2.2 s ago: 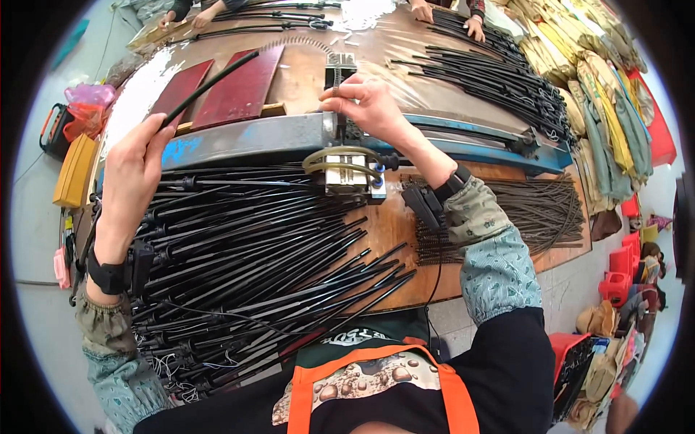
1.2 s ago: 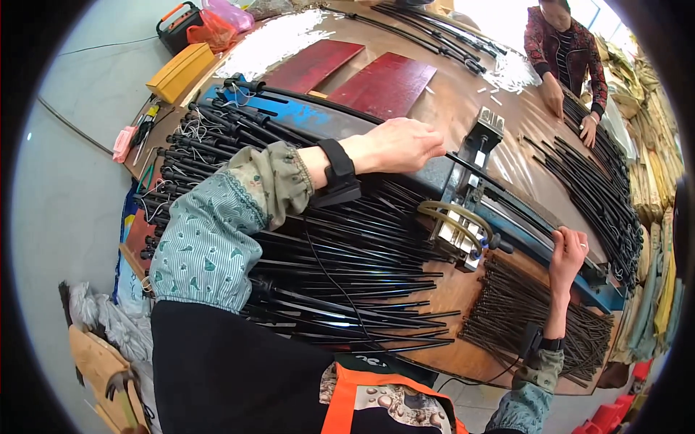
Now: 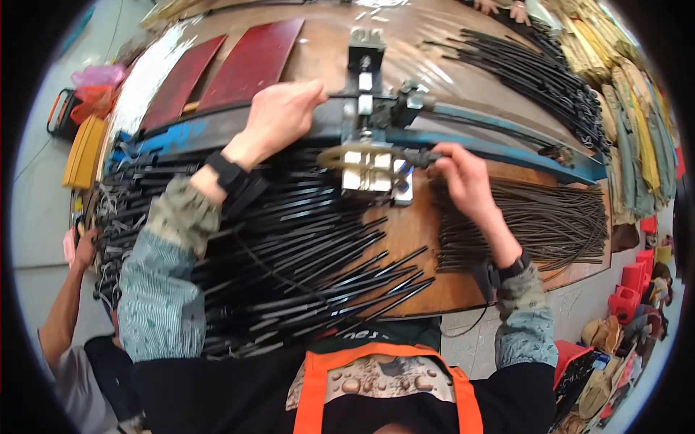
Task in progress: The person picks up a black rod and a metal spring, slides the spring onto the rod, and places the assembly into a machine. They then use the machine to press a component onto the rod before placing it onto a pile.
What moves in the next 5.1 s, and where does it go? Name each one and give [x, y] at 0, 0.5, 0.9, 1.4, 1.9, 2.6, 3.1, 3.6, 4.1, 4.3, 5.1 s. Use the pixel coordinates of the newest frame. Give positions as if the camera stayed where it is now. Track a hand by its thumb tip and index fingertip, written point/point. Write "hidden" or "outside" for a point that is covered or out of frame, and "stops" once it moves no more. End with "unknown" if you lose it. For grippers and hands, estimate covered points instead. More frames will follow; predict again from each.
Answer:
black rod with plastic runner: [252, 105] [218, 71] hidden hidden hidden hidden hidden hidden hidden hidden hidden
black rod with plastic runner: hidden hidden hidden [232, 198] [343, 242] [456, 119] [404, 101] [346, 127] [235, 75] [170, 83] [207, 118]
long metal spring: hidden hidden hidden hidden [513, 266] [538, 178] [517, 165] [477, 182] [444, 59] [429, 18] [409, 93]
left hand: [322, 101]/[311, 102] [234, 109]/[225, 106] [226, 184]/[217, 179] [290, 199]/[283, 191] [436, 253]/[424, 246] [487, 143]/[508, 137] [442, 124]/[470, 122] [391, 138]/[428, 134] [267, 74]/[292, 43] [210, 72]/[220, 39] [239, 116]/[252, 97]
right hand: [437, 172]/[437, 155] [441, 183]/[449, 179] [444, 179]/[454, 182] [436, 211]/[442, 207] [448, 252]/[452, 235] [541, 178]/[555, 167] [518, 178]/[529, 165] [478, 180]/[486, 162] [466, 130]/[464, 120] [383, 84]/[380, 79] [460, 108]/[464, 108]

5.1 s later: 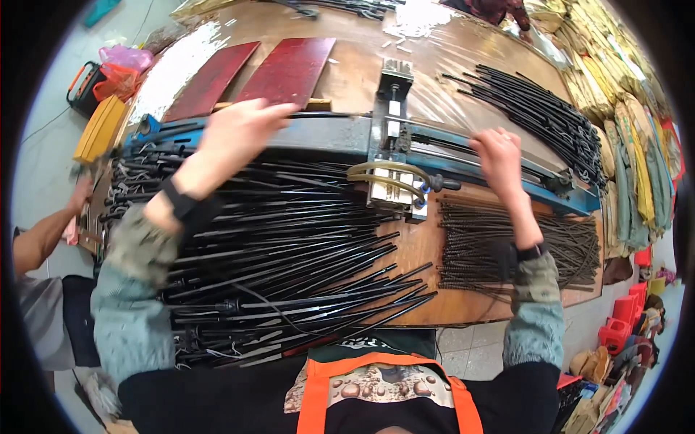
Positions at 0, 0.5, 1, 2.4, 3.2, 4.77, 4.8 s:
black rod with plastic runner: [244, 117] [271, 109] [273, 110] hidden hidden hidden hidden
long metal spring: [429, 123] [463, 138] [458, 139] hidden hidden hidden hidden
black rod with plastic runner: hidden hidden hidden [256, 172] [304, 216] [469, 169] [473, 169]
left hand: [275, 121]/[290, 105] [358, 122]/[349, 115] [357, 122]/[347, 120] [328, 197]/[321, 195] [354, 232]/[369, 219] [487, 180]/[508, 176] [485, 180]/[507, 176]
right hand: [473, 141]/[477, 141] [503, 153]/[507, 154] [487, 164]/[485, 148] [452, 226]/[453, 221] [459, 239]/[463, 227] [523, 210]/[540, 195] [515, 213]/[530, 195]

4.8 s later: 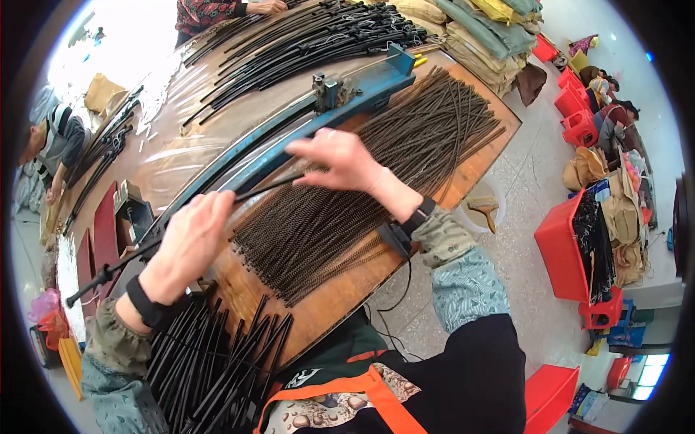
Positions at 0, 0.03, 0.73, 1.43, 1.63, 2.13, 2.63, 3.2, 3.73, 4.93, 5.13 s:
black rod with plastic runner: [179, 229] [184, 224] [121, 273] [126, 294] [121, 293] [69, 335] [80, 332] [106, 299] [105, 300] [91, 276] [90, 270]
long metal spring: [342, 165] [348, 164] [241, 204] [222, 212] [217, 213] [100, 171] [91, 210] [214, 174] [214, 174] hidden hidden
left hand: [212, 208]/[223, 182] [211, 209]/[222, 184] [150, 258]/[153, 236] [138, 289]/[136, 269] [136, 291]/[133, 268] [70, 322]/[64, 311] [82, 318]/[76, 309] [144, 248]/[141, 247] [143, 245]/[138, 247] [117, 257]/[115, 253] [120, 284]/[117, 284]
right hand: [306, 164]/[301, 137] [295, 179]/[284, 152] [254, 212]/[249, 200] [232, 231]/[220, 218] [236, 207]/[222, 198] [128, 233]/[124, 231] [135, 235]/[134, 228] [242, 147]/[245, 144] [237, 150]/[239, 147] [280, 279]/[276, 256] [277, 272]/[278, 256]

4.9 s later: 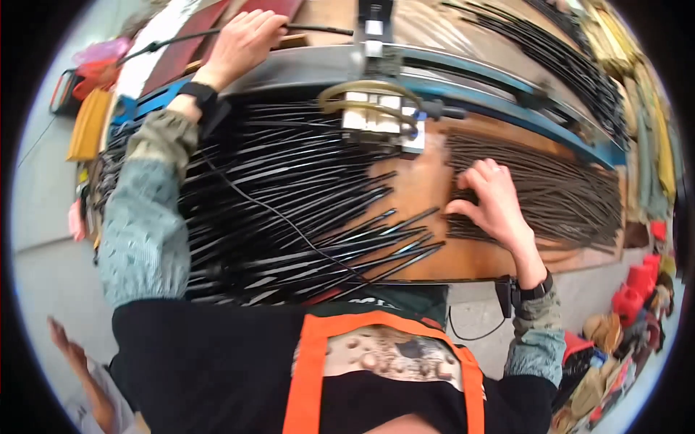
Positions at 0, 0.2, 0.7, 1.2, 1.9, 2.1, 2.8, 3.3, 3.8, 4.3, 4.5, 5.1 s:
black rod with plastic runner: hidden hidden [232, 128] [283, 171] [276, 171] [283, 148] [373, 72] [369, 72] [373, 129] [328, 135] stops
long metal spring: hidden hidden hidden [525, 217] [511, 238] [544, 236] [564, 161] [555, 162] [556, 201] hidden hidden hidden
left hand: [280, 36]/[284, 30] [253, 65]/[250, 63] [280, 140]/[293, 124] [342, 188]/[379, 173] [408, 207]/[422, 193] [392, 187]/[407, 171] [496, 122]/[512, 116] [498, 131]/[517, 125] [471, 169]/[496, 161] [485, 174]/[486, 167] [461, 228]/[467, 223] [286, 184]/[290, 172]
right hand: [450, 205]/[468, 187] [450, 197]/[465, 187] [465, 167]/[466, 167] [451, 197]/[450, 184] [445, 213]/[447, 186] [472, 201]/[504, 174] [555, 162]/[562, 152] [567, 157]/[571, 156] [547, 186]/[555, 175] [542, 204]/[543, 189] [539, 215]/[536, 203] [444, 217]/[438, 206]

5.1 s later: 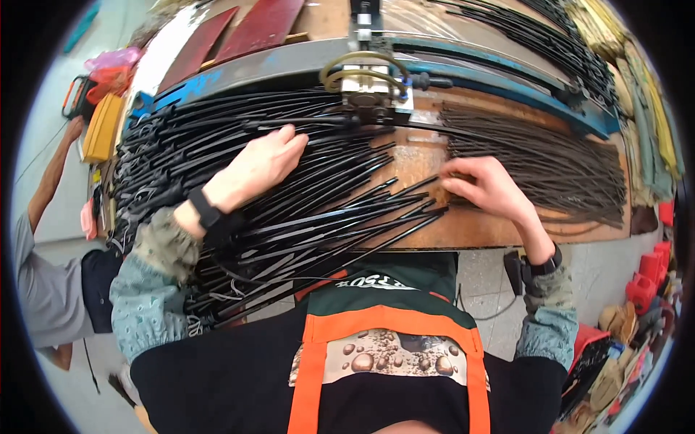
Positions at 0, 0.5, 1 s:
black rod with plastic runner: hidden [322, 169] [374, 124]
long metal spring: [527, 201] [533, 216] [550, 200]
left hand: [298, 156]/[303, 145] [359, 184]/[386, 157] [414, 147]/[416, 141]
right hand: [449, 183]/[444, 175] [461, 178]/[455, 161] [485, 170]/[496, 135]

